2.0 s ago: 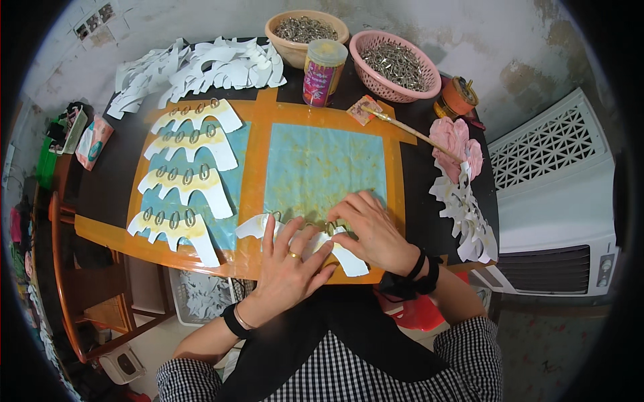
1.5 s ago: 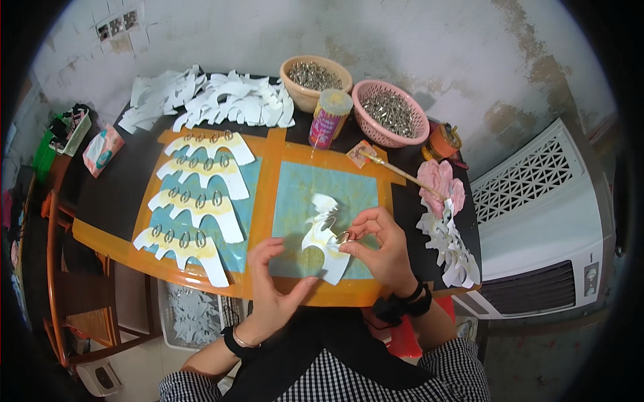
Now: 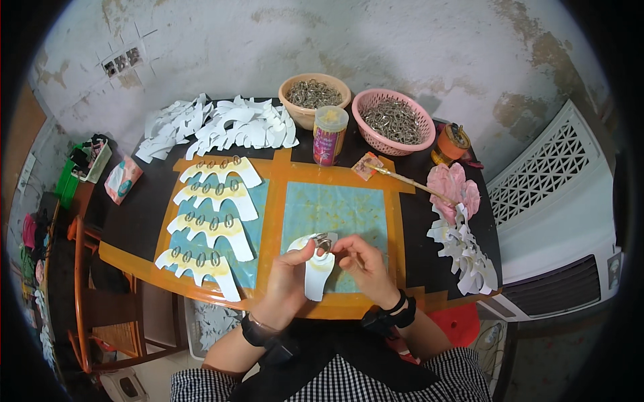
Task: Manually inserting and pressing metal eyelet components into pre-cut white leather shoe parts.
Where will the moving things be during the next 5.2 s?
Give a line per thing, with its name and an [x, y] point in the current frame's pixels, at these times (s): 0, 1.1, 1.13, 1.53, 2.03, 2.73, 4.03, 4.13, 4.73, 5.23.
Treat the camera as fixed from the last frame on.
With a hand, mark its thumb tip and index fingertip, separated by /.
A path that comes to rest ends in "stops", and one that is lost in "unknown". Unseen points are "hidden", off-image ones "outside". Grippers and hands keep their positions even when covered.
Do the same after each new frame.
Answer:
white leather shoe piece with metal rings: [317, 258] [298, 248] [298, 251] [303, 245] [308, 251] [322, 279] [323, 273] [324, 268] [329, 259] [323, 267]
left hand: [309, 240]/[322, 241] [300, 271]/[313, 281] [300, 269]/[312, 279] [323, 291]/[312, 270] [326, 310]/[309, 278] [311, 258]/[315, 269] [328, 271]/[327, 263] [327, 268]/[325, 262] [328, 273]/[315, 273] [318, 259]/[326, 263]
right hand: [331, 264]/[334, 251] [308, 301]/[314, 291] [309, 300]/[314, 290] [327, 273]/[303, 270] [309, 270]/[310, 271] [333, 279]/[339, 275] [338, 248]/[324, 254] [341, 245]/[326, 250] [330, 254]/[322, 259] [338, 245]/[323, 252]

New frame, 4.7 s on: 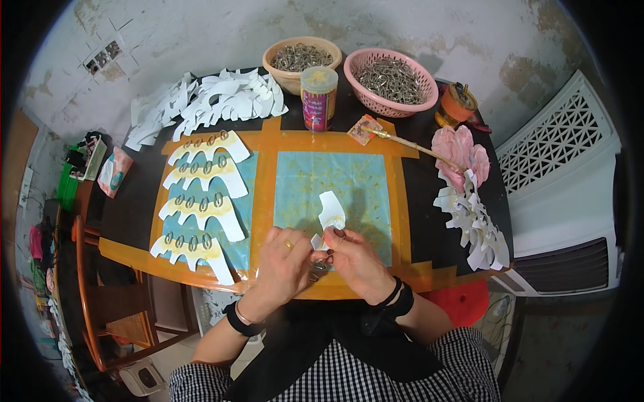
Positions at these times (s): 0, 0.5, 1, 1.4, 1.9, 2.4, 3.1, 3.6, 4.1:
white leather shoe piece with metal rings: [324, 235] [319, 244] [319, 239] [317, 240] [462, 209] [464, 215] stops
white leather shoe piece with metal rings: [192, 250] [192, 250] [192, 250] [192, 250] [192, 250] [200, 251] [248, 246] [322, 247] [312, 248]
left hand: [323, 251]/[309, 251] [313, 235]/[323, 239] [318, 236]/[316, 250] [324, 246]/[324, 246] [371, 274]/[368, 267] [162, 251]/[153, 247] [199, 249]/[196, 248] [281, 246]/[275, 244] [285, 246]/[273, 238]
right hand: [326, 229]/[317, 235] [333, 219]/[319, 227] [329, 222]/[319, 229] [326, 222]/[317, 227] [471, 217]/[472, 191] [278, 264]/[271, 245] [304, 255]/[300, 240] [331, 239]/[332, 223] [295, 236]/[299, 230]

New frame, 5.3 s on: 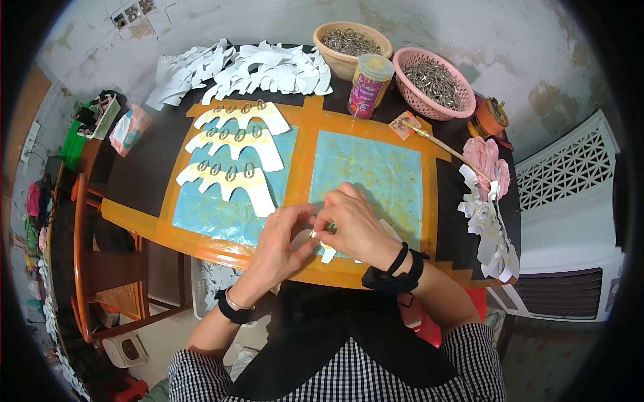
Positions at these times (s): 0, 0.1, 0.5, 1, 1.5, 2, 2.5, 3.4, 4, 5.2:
left hand: [315, 245]/[312, 213] [313, 244]/[313, 215] [312, 246]/[314, 241] [314, 243]/[312, 240] [313, 244]/[314, 238] [307, 252]/[315, 244] [302, 256]/[316, 243] [305, 255]/[316, 243] [301, 254]/[314, 244] [303, 242]/[309, 229]
right hand: [321, 236]/[322, 234] [321, 236]/[323, 235] [326, 246]/[323, 241] [328, 238]/[325, 235] [333, 244]/[329, 238] [335, 248]/[333, 243] [332, 246]/[328, 241] [335, 248]/[334, 249] [332, 251]/[335, 251] [345, 247]/[329, 237]

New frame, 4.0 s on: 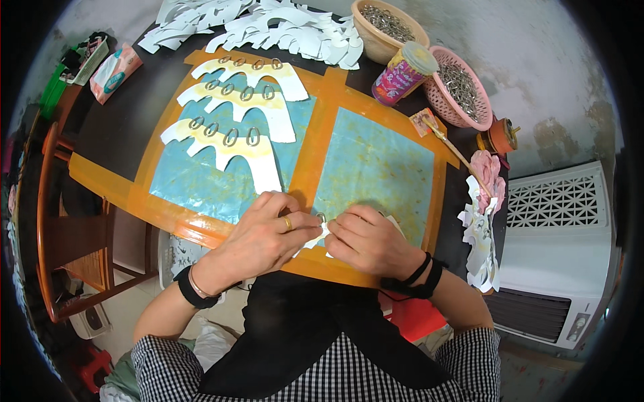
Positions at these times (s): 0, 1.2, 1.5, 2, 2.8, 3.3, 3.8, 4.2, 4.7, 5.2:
white leather shoe piece with metal rings: [326, 235] [331, 238] [333, 238] [360, 237] [354, 235] stops
left hand: [300, 242]/[317, 232] [305, 229]/[316, 216] [317, 222]/[324, 209] [285, 239]/[296, 236] [306, 226]/[293, 219] [294, 224]/[287, 221] [292, 227]/[284, 222] [290, 227]/[302, 219] [291, 228]/[304, 221] [295, 236]/[305, 226]
right hand: [335, 243]/[340, 244] [350, 240]/[336, 227] [345, 246]/[331, 234] [332, 249]/[319, 229] [332, 257]/[319, 234] [326, 256]/[318, 234] [325, 257]/[319, 235] [326, 257]/[319, 234] [331, 254]/[318, 230] [330, 240]/[331, 237]

